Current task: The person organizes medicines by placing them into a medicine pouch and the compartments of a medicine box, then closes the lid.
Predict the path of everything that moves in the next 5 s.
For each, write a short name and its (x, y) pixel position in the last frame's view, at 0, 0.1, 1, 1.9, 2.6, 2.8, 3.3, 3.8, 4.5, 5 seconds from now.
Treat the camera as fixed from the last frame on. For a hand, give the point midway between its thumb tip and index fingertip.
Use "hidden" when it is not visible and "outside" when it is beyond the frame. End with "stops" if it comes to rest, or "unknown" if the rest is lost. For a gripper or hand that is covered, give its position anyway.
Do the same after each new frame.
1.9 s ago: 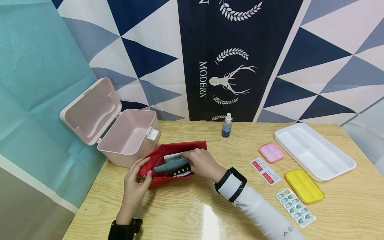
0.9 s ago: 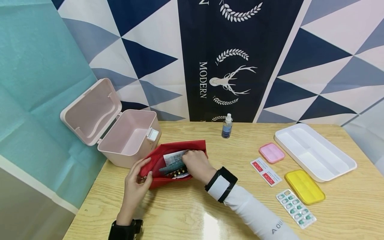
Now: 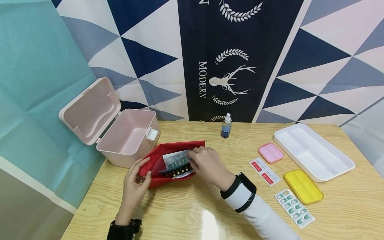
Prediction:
small spray bottle with blue label: (226, 127) (226, 127) (226, 127) (225, 127) (224, 128) (224, 130) (221, 130) (219, 141) (193, 161) (179, 167)
right hand: (196, 159) (198, 157) (225, 128) (235, 118) (231, 122) (232, 124) (230, 125) (227, 135) (202, 155) (186, 163)

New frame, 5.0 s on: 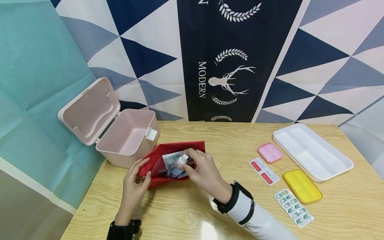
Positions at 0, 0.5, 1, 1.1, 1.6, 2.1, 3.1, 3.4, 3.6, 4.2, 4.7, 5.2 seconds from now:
small spray bottle with blue label: (178, 167) (168, 168) (167, 172) (168, 172) (170, 173) (170, 174) (178, 167) stops
left hand: (155, 166) (156, 167) (156, 166) (156, 166) (156, 166) (156, 166) (150, 165) (149, 164) (148, 164) (148, 165) (150, 166) (151, 167)
right hand: (186, 163) (178, 165) (178, 169) (178, 169) (184, 170) (185, 168) (159, 181) (156, 182) (155, 182) (157, 181) stops

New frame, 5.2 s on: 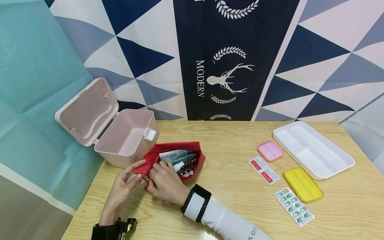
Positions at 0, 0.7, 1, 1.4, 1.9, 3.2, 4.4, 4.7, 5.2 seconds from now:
left hand: (149, 168) (150, 169) (151, 169) (152, 170) (152, 172) (150, 175) (146, 175) stops
right hand: (158, 181) (157, 179) (159, 177) (161, 176) (164, 175) (183, 163) (211, 141) (211, 140) (209, 145)

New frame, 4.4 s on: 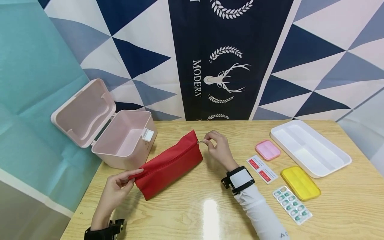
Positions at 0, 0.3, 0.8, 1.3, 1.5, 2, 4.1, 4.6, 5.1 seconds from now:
red zippered medicine pouch: (170, 166) (170, 166) (169, 166) (168, 167) (168, 166) (165, 166) (116, 136) stops
left hand: (144, 176) (143, 176) (144, 173) (154, 181) (158, 180) (155, 176) (107, 144) (108, 143) (108, 139)
right hand: (209, 141) (208, 139) (207, 145) (202, 155) (202, 158) (200, 154) (144, 143) stops

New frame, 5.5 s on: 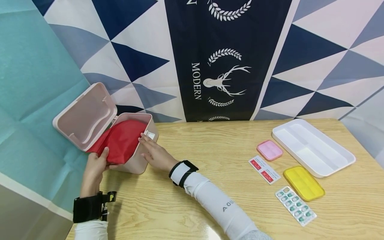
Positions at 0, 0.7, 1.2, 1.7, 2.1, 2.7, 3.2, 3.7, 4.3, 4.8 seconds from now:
red zippered medicine pouch: (121, 141) (122, 142) (121, 144) (120, 144) (125, 143) (126, 144) (128, 144) (129, 143) (126, 145) (126, 145)
left hand: (113, 146) (114, 149) (109, 150) (113, 151) (120, 151) (128, 157) (129, 158) (130, 149) (150, 141) (186, 137)
right hand: (146, 147) (145, 146) (143, 146) (143, 147) (143, 147) (144, 147) (145, 146) (153, 143) (201, 131) (249, 132)

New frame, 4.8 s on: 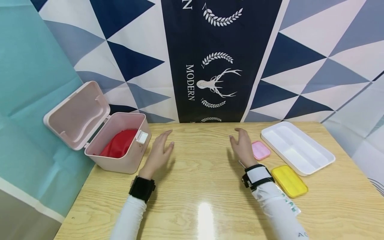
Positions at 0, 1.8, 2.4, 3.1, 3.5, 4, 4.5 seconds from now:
white compartment tray: (298, 148) (296, 147) (296, 147) (289, 141) (280, 140) (257, 142) (239, 148)
left hand: (179, 136) (273, 130) (271, 135) (264, 132) (255, 132) (233, 133) (215, 143)
right hand: (239, 132) (328, 166) (329, 167) (323, 160) (313, 157) (293, 153) (275, 154)

